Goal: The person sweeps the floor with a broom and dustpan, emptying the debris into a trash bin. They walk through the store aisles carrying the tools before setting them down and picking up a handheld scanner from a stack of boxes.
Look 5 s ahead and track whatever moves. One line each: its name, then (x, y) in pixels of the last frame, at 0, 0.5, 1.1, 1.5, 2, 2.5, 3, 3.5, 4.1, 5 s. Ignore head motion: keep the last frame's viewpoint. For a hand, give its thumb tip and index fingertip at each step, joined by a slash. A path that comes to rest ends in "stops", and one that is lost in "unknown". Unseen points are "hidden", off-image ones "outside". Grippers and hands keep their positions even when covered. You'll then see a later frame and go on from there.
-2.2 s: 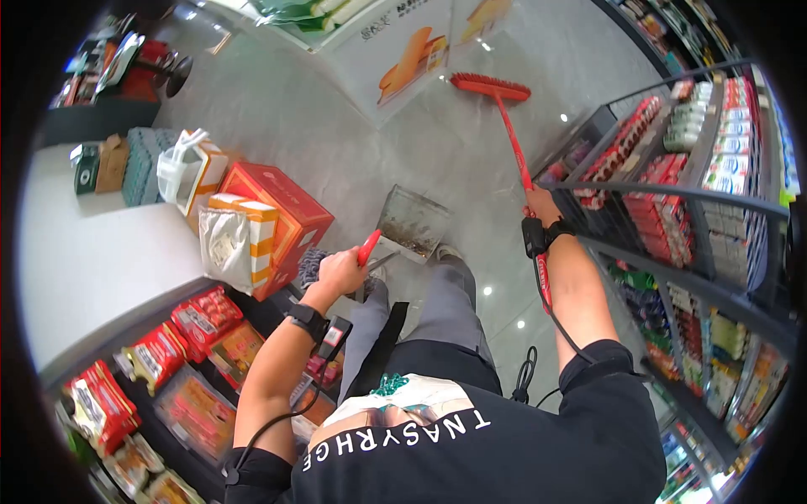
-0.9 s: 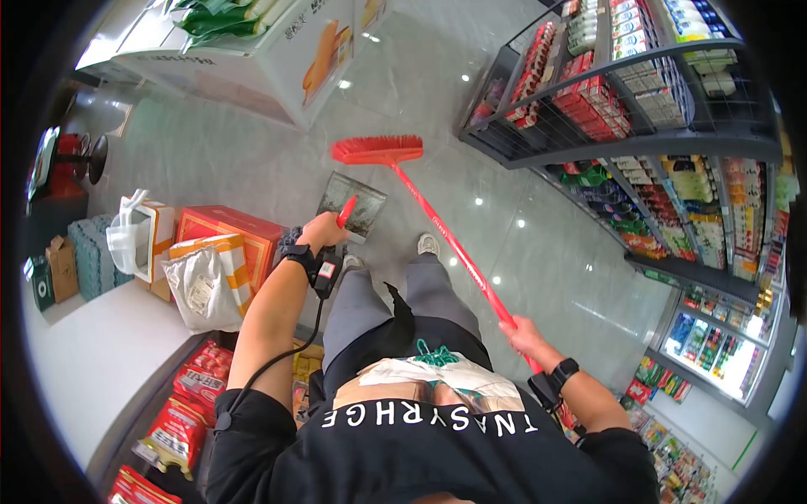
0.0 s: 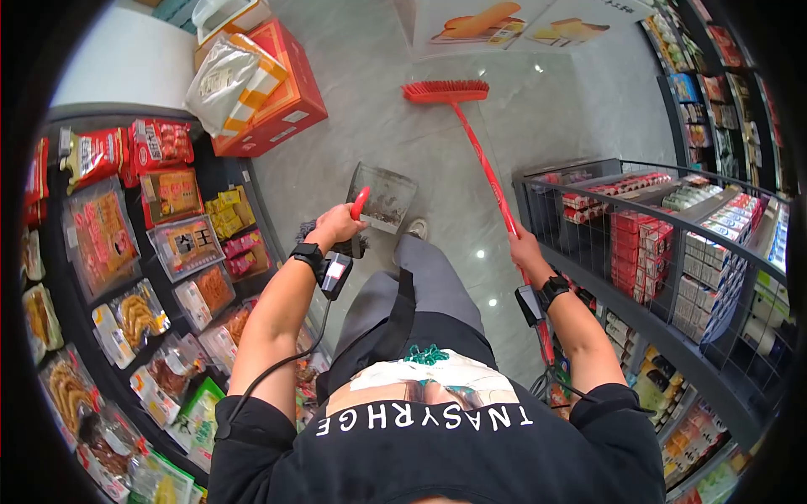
red broom: (487, 168) (459, 251) (441, 207) (417, 293) (431, 248) (414, 332) (402, 285) (419, 342) (415, 335) (392, 374)
metal dustpan with long red-grip handle: (382, 199) (372, 218) (342, 257) (348, 284) (342, 317) (344, 325) (354, 358) (367, 379) (374, 406) (391, 428)
left hand: (365, 226)/(356, 218) (370, 239)/(359, 230) (353, 282)/(342, 274) (342, 298)/(334, 291) (337, 343)/(334, 335) (341, 352)/(339, 346) (362, 390)/(355, 385) (370, 402)/(368, 397) (385, 429)/(382, 425) (410, 440)/(407, 436)
right hand: (510, 233)/(512, 220) (528, 342)/(530, 326) (502, 267)/(499, 257) (522, 368)/(519, 351) (510, 314)/(516, 304) (523, 366)/(519, 358) (515, 314)/(513, 308) (511, 356)/(509, 351) (514, 360)/(514, 352) (476, 372)/(470, 360)

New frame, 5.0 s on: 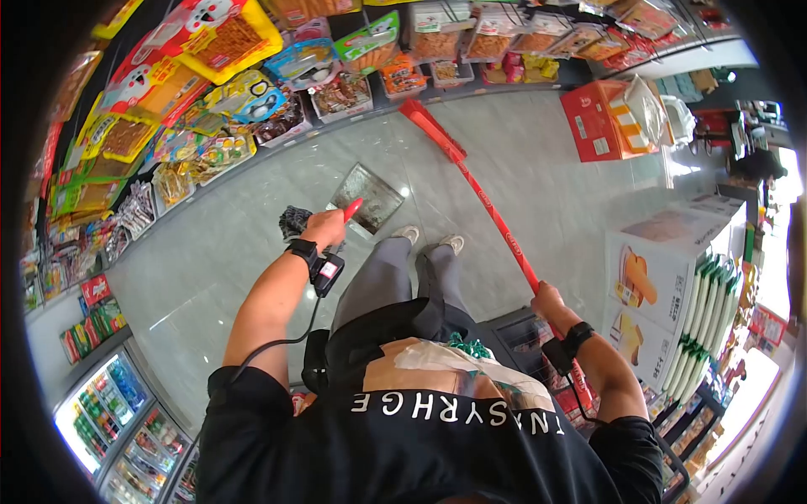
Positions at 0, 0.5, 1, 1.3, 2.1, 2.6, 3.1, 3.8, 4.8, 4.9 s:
red broom: (489, 207) (410, 224) (468, 198) (464, 197) (239, 281) (158, 311) (174, 269) (433, 320) (621, 339) (626, 339)
metal dustpan with long red-grip handle: (367, 198) (334, 221) (313, 300) (304, 343) (222, 413) (211, 405) (180, 377) (210, 311) (658, 210) (665, 211)
left hand: (338, 228)/(338, 223) (325, 254)/(325, 250) (315, 326)/(313, 325) (308, 369)/(308, 366) (259, 439)/(258, 438) (221, 427)/(221, 425) (180, 384)/(185, 387) (200, 319)/(200, 316) (647, 201)/(644, 197) (655, 200)/(652, 196)
right hand: (537, 300)/(537, 291) (528, 308)/(534, 298) (567, 270)/(574, 261) (561, 240)/(572, 238) (314, 222)/(315, 204) (180, 231)/(180, 220) (190, 233)/(189, 219) (480, 335)/(485, 324) (602, 365)/(605, 362) (605, 359)/(607, 358)

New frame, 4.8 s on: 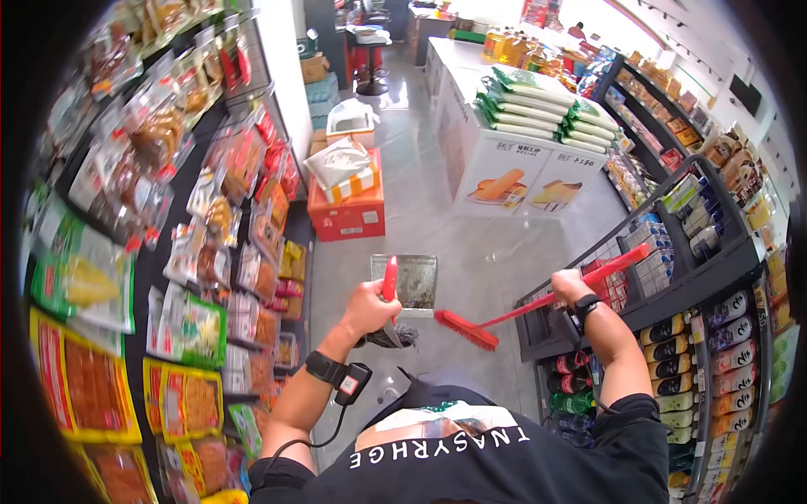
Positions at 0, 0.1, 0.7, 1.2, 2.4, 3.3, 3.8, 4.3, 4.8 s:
red broom: (530, 306) (531, 296) (513, 174) (455, 94) (432, 54) (434, 17) hidden hidden hidden
metal dustpan with long red-grip handle: (406, 285) (409, 267) (447, 130) (420, 66) (405, 36) (409, 21) (420, 19) (426, 25) (434, 20)
left hand: (395, 302)/(392, 302) (397, 283)/(394, 283) (419, 124)/(419, 125) (405, 64)/(405, 65) (390, 31)/(390, 32) (403, 18)/(402, 18) (413, 9)/(413, 9) (418, 15)/(418, 15) (421, 15)/(421, 15)
right hand: (560, 296)/(558, 289) (556, 289)/(556, 284) (522, 188)/(522, 190) (461, 126)/(461, 125) (444, 62)/(443, 62) (413, 52)/(414, 55) (412, 31)/(409, 30) (415, 33)/(414, 33) (422, 37)/(420, 38)

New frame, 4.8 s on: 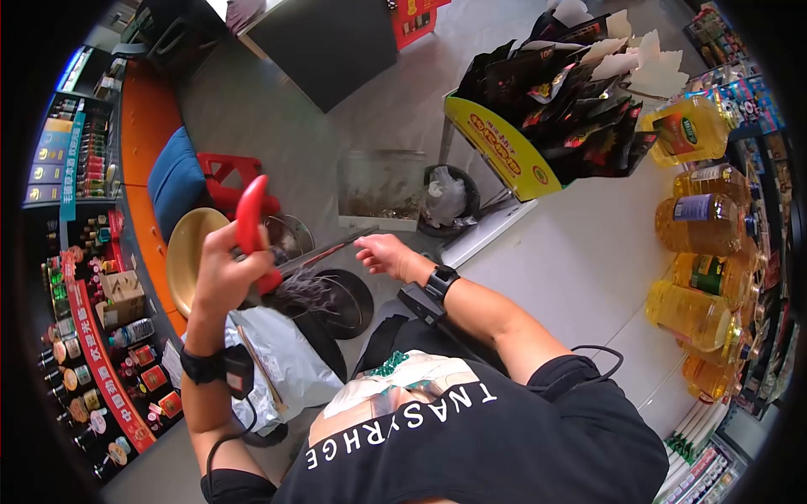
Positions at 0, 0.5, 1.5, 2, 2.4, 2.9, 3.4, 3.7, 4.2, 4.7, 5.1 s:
metal dustpan with long red-grip handle: (381, 192) (350, 151) (330, 167) (261, 187) (348, 197) (398, 188) (396, 177) (378, 186) (370, 199) stops
round black trash bin: (448, 200) (448, 200) (400, 184) (394, 198) stops
left hand: (265, 256)/(264, 250) (234, 242)/(228, 244) (250, 251)/(243, 257) (242, 317)/(234, 312) (290, 342)/(285, 343) (324, 337)/(322, 334) (354, 346)/(356, 344) (370, 353)/(375, 355) (368, 362)/(374, 362) stops
right hand: (359, 240)/(359, 249) (420, 251)/(423, 249) (398, 222)/(398, 223) (303, 253)/(294, 277) (355, 253)/(357, 256) (399, 255)/(399, 255) (402, 259)/(407, 261) (396, 263)/(404, 264) (395, 268)/(401, 272) (403, 262)/(409, 263) (401, 262)/(405, 265)

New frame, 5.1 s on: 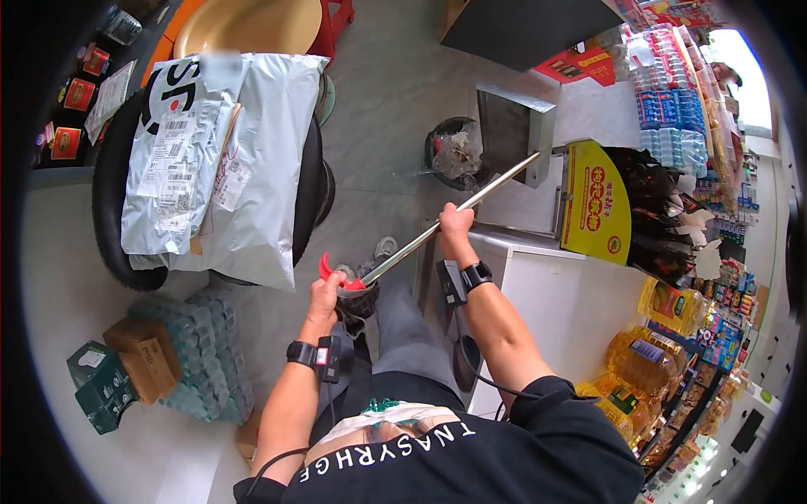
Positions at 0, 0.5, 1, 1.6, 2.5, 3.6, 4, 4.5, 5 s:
metal dustpan with long red-grip handle: (513, 139) (510, 145) (514, 160) (518, 165) (481, 139) (500, 132) (505, 128) (521, 133) (493, 138)
left hand: (342, 272)/(346, 275) (344, 274)/(348, 277) (351, 268)/(354, 270) (346, 251)/(346, 252) (302, 306)/(301, 302) (349, 235)/(350, 238) (345, 238)/(345, 241) (326, 280)/(327, 282) (328, 276)/(328, 280)
right hand: (450, 204)/(448, 210) (443, 210)/(445, 215) (451, 219)/(449, 224) (454, 213)/(450, 216) (418, 225)/(417, 229) (439, 198)/(441, 205) (437, 201)/(441, 205) (438, 221)/(444, 223) (434, 214)/(433, 217)

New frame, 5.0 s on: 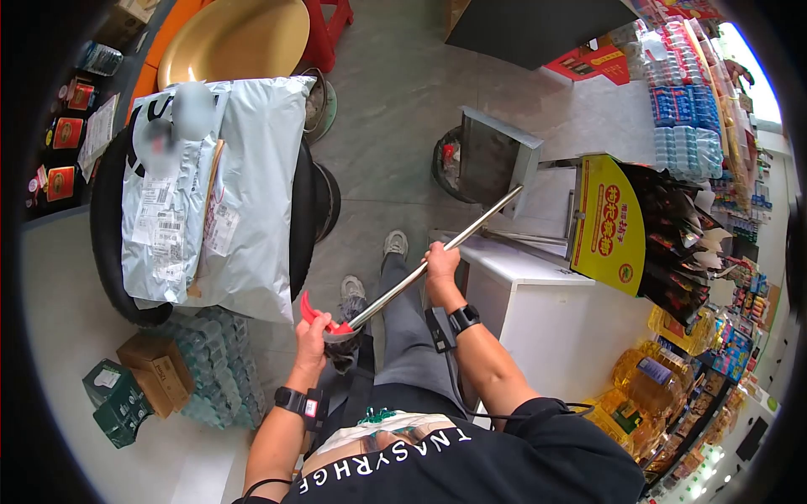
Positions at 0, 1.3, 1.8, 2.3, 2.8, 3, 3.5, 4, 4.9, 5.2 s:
metal dustpan with long red-grip handle: (498, 161) (528, 146) (519, 140) (526, 140) (534, 145) (526, 142) (526, 135) (553, 160) (427, 405) (404, 391)
left hand: (326, 315)/(326, 317) (351, 250)/(350, 248) (354, 247)/(344, 244) (350, 248)/(341, 246) (342, 247)/(335, 244) (349, 247)/(351, 249) (339, 242)/(347, 246) (302, 197)/(303, 198) (369, 403)/(366, 397) (349, 374)/(345, 369)
right hand: (435, 243)/(435, 245) (461, 199)/(459, 209) (453, 194)/(456, 202) (456, 190)/(459, 199) (458, 192)/(457, 202) (451, 188)/(449, 198) (445, 186)/(450, 194) (462, 176)/(452, 188) (408, 411)/(409, 411) (436, 497)/(438, 496)

